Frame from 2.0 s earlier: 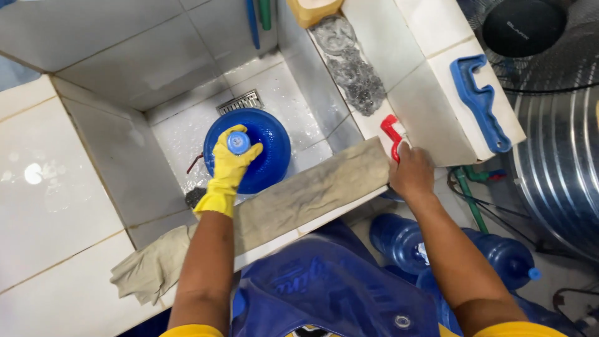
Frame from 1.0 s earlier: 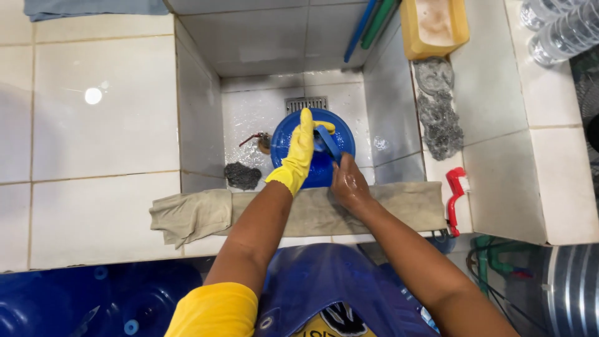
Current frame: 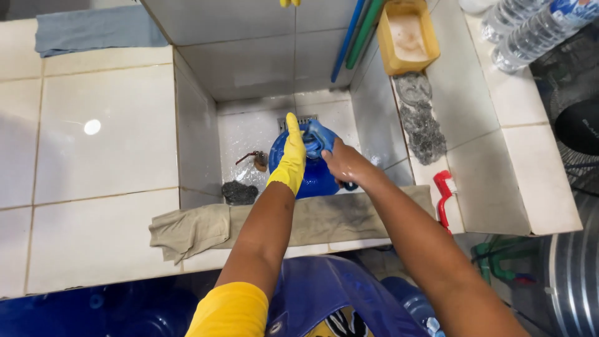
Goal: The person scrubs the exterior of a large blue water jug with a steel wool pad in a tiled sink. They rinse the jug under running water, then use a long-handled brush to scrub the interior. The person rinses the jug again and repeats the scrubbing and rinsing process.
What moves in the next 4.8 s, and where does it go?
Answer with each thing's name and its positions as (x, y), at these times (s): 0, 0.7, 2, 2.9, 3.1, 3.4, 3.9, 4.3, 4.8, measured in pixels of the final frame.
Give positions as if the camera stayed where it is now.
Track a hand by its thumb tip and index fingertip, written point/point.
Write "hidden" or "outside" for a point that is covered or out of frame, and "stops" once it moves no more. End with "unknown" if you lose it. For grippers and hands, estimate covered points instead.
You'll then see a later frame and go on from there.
large blue water jug: (307, 164) (308, 159) (307, 160) (351, 155) stops
small blue jug cap: (312, 143) hidden hidden hidden hidden (287, 131) (280, 113) (281, 117) (255, 91)
blue plastic cap opener: (327, 142) (404, 188) hidden (405, 196) stops
small red scrub brush: (443, 198) (443, 198) (443, 198) (426, 56) (421, 28) (404, 32) (284, 120) (276, 104) (276, 87)
left hand: (291, 114)/(319, 136) (333, 168)/(339, 130) (287, 157)/(268, 143) (344, 166)/(326, 151) (300, 139)/(307, 157) (275, 111)/(291, 111) (265, 97)/(282, 91) (263, 90)/(278, 89) (231, 75)/(248, 69)
right hand: (322, 151)/(334, 149) (402, 202)/(419, 190) (386, 161)/(397, 154) (432, 72)/(432, 74) (428, 49)/(428, 41) (410, 40)/(410, 45) (293, 133)/(289, 128) (285, 117)/(284, 108) outside

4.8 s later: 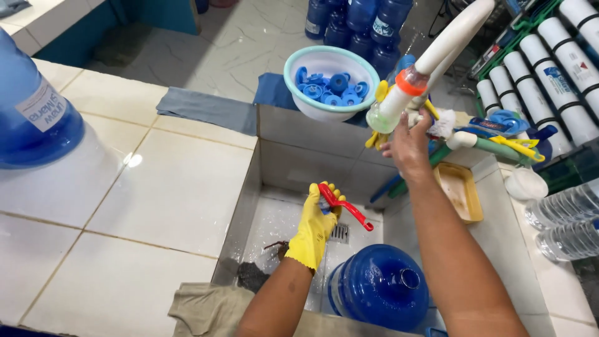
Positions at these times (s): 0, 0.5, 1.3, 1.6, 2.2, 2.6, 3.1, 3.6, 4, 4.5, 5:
small blue jug cap: (325, 203) (318, 209) (332, 242) (334, 242) (316, 231) (330, 235) (308, 246) (293, 240) (306, 242) (308, 238) (314, 236)
small red scrub brush: (344, 206) (337, 213) (341, 239) (350, 243) (337, 252) (346, 243) (310, 261) (296, 268) (314, 241) (319, 238) (324, 239)
left hand: (311, 185)/(325, 184) (308, 190)/(321, 190) (327, 224)/(336, 223) (327, 223)/(335, 222) (310, 218)/(318, 216) (313, 218)/(334, 213) (293, 229)/(320, 227) (284, 225)/(300, 218) (303, 229)/(315, 228) (309, 221)/(320, 221) (306, 218)/(316, 203)
right hand: (406, 113)/(422, 110) (392, 140)/(430, 128) (351, 251)/(343, 241) (358, 261)/(344, 251) (347, 276)/(332, 267) (353, 264)/(347, 248) (318, 287)/(312, 268) (303, 296)/(299, 273) (323, 263)/(321, 243) (327, 255)/(324, 244) (330, 259)/(325, 244)

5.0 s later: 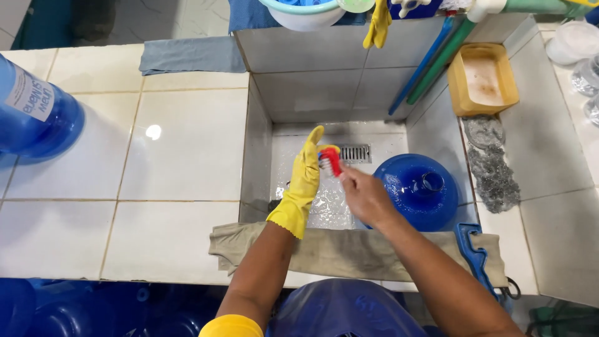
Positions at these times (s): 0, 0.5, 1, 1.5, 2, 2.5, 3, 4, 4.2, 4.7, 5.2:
small blue jug cap: (324, 161) (322, 163) (321, 164) (320, 165) (314, 168) (316, 174) (320, 172) hidden hidden (342, 187) (310, 200)
small red scrub brush: (332, 162) (321, 169) (309, 163) (319, 159) (307, 158) (308, 158) (312, 159) (299, 194) (304, 195) (349, 173) (531, 243)
left hand: (310, 144)/(319, 127) (306, 147)/(321, 131) (294, 149)/(326, 149) (301, 143)/(326, 137) (299, 146)/(318, 145) (303, 148)/(322, 148) (305, 147)/(326, 149) (301, 158)/(308, 150) (306, 155)/(314, 150) (333, 164)/(338, 171) (308, 188)/(317, 180)
right hand: (342, 180)/(335, 166) (336, 184)/(332, 174) (326, 179)/(320, 164) (333, 178)/(330, 164) (324, 176)/(316, 160) (328, 183)/(319, 165) (336, 180)/(322, 164) (318, 206)/(310, 189) (320, 210)/(312, 194) (353, 188)/(347, 169) (509, 255)/(519, 260)

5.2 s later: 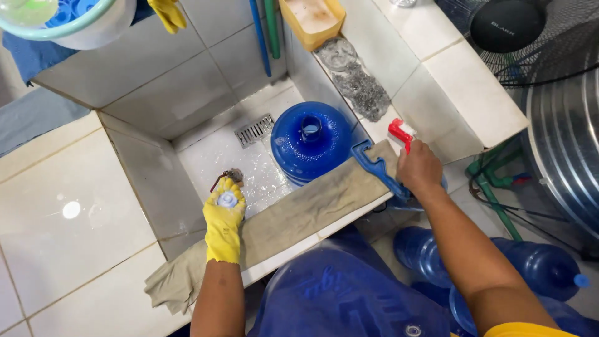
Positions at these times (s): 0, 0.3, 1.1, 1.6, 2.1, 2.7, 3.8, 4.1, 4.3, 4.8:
small blue jug cap: (227, 199) (220, 201) (172, 141) hidden hidden hidden (156, 133) (206, 153) (196, 159) (194, 174)
small red scrub brush: (402, 136) hidden hidden (323, 168) stops
left hand: (218, 190)/(223, 178) (204, 193)/(215, 184) (147, 127)/(160, 130) (194, 104)/(189, 93) (142, 108)/(152, 93) (170, 101)/(173, 94) (165, 128)/(161, 110) (207, 156)/(208, 152) (168, 151)/(208, 143) (174, 165)/(204, 156)
right hand: (403, 150)/(412, 150) (368, 133)/(382, 114) outside (179, 133)/(186, 123) (142, 119)/(151, 115) (144, 102)/(166, 107) outside outside (200, 133)/(188, 101) (196, 196)/(173, 167)

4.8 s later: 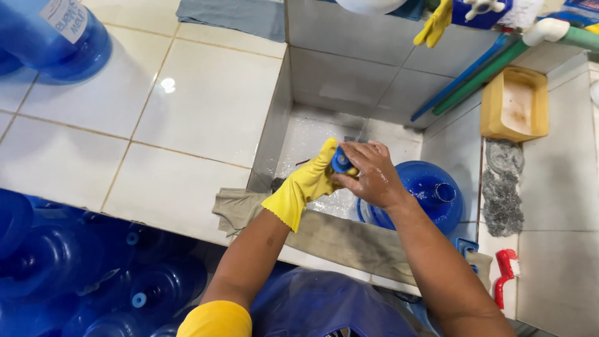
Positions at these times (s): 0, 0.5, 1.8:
small blue jug cap: (342, 160) (370, 142) hidden
long blue-handled brush: (459, 78) (459, 78) (478, 61)
left hand: (331, 140)/(354, 152) (302, 182)/(285, 175) (285, 178)/(284, 182)
right hand: (333, 177)/(339, 144) (387, 134)/(355, 143) (476, 61)/(482, 65)

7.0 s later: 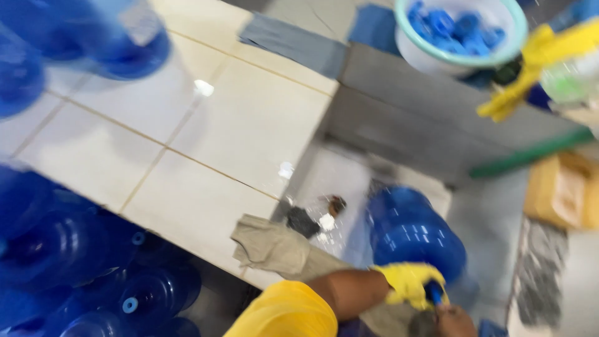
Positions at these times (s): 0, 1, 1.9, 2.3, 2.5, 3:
large blue water jug: (415, 239) (405, 200) (402, 196) (396, 192) stops
long blue-handled brush: (436, 295) (410, 291) (405, 281) (412, 293) (411, 291) (407, 292)
left hand: (418, 304)/(445, 293) (419, 254)/(415, 255) (419, 245)/(413, 246) (417, 235)/(414, 239) (420, 237)/(415, 240) (415, 237)/(411, 240)
right hand: (439, 306)/(431, 321) (421, 319)/(415, 315) (412, 305)/(409, 293) (416, 316)/(413, 302) (418, 314)/(412, 301) (409, 318)/(407, 303)

